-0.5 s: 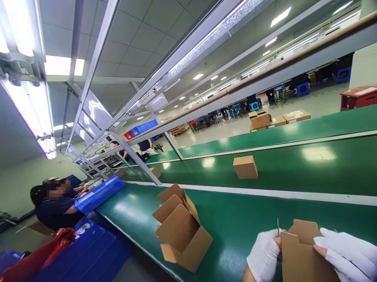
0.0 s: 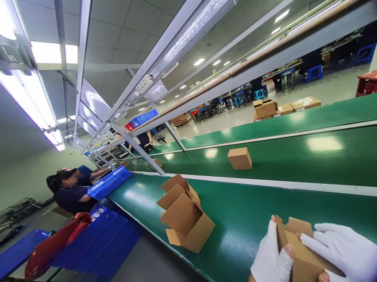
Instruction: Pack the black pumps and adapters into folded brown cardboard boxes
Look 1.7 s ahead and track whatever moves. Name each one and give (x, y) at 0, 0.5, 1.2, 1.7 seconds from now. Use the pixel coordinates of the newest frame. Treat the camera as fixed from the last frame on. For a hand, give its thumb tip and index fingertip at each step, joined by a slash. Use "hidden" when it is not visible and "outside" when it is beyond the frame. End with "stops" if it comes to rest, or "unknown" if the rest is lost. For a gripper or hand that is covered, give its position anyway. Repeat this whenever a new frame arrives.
folding brown cardboard box: (303, 252) outside outside outside
left hand: (292, 248)/(272, 219) outside/(301, 258) outside/(287, 267) outside/(298, 263)

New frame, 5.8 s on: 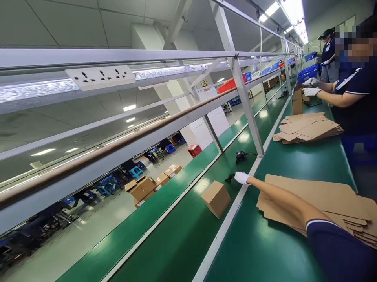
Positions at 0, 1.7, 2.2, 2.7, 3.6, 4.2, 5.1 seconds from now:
black pump with cord: (240, 157) hidden (219, 229) outside outside outside outside

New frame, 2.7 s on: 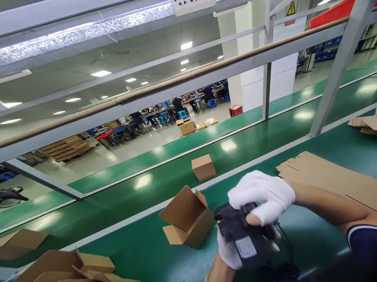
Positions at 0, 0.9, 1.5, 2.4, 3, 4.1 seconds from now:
folding brown cardboard box: (188, 219) (188, 219) (188, 219) (188, 219) (188, 219) (180, 226)
black pump with cord: (244, 233) (214, 240) (191, 237) (192, 226) (190, 219) (190, 219)
black power adapter with cable: (265, 219) (265, 219) (265, 219) (265, 219) (252, 225) outside
left hand: (220, 225)/(254, 218) (206, 254)/(201, 214) (158, 257)/(169, 224) (201, 247)/(199, 234) (247, 227)/(250, 217) (76, 264)/(51, 247)

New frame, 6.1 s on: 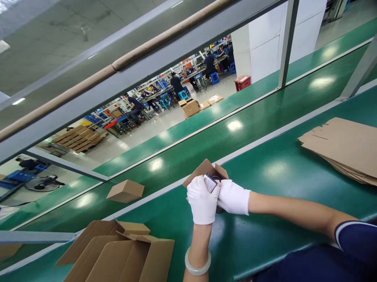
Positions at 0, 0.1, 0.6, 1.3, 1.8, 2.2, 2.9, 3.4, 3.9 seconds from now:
folding brown cardboard box: (209, 179) (213, 184) (213, 175) (209, 170) (211, 169) (209, 173) (217, 185) (219, 185) (220, 186)
black power adapter with cable: (210, 184) (213, 182) (214, 171) (207, 168) (210, 167) (209, 170) hidden hidden hidden
left hand: (219, 183)/(204, 177) (218, 181)/(206, 175) (220, 175)/(213, 167) (211, 171)/(204, 165) (218, 169)/(212, 171) (188, 170)/(191, 165) (215, 194)/(206, 185) (216, 194)/(208, 178) (217, 194)/(207, 179)
right hand: (217, 201)/(216, 196) (226, 202)/(223, 200) (223, 161)/(219, 156) (213, 166)/(216, 154) (216, 166)/(215, 155) (214, 167)/(211, 156) (225, 185)/(218, 174) stops

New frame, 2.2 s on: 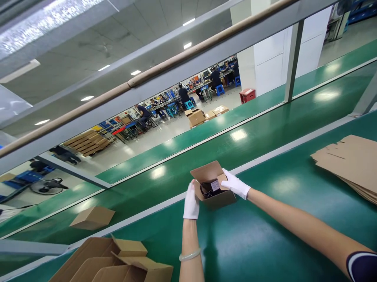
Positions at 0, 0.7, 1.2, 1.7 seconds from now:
folding brown cardboard box: (214, 188) (222, 203) (225, 203) (226, 204)
left hand: (192, 185)/(195, 180) (221, 216)/(211, 204) (222, 216)/(213, 196) (223, 215)/(212, 196)
right hand: (220, 183)/(217, 170) (233, 205)/(225, 192) stops

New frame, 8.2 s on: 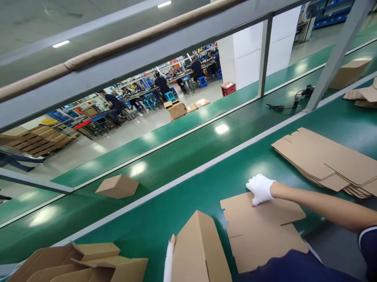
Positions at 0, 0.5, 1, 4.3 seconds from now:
folding brown cardboard box: hidden hidden (216, 252) (188, 197)
flat brown cardboard blank: (262, 231) (284, 197) (308, 159) (308, 159)
black pump with cord: (306, 92) (306, 92) (306, 92) (237, 129)

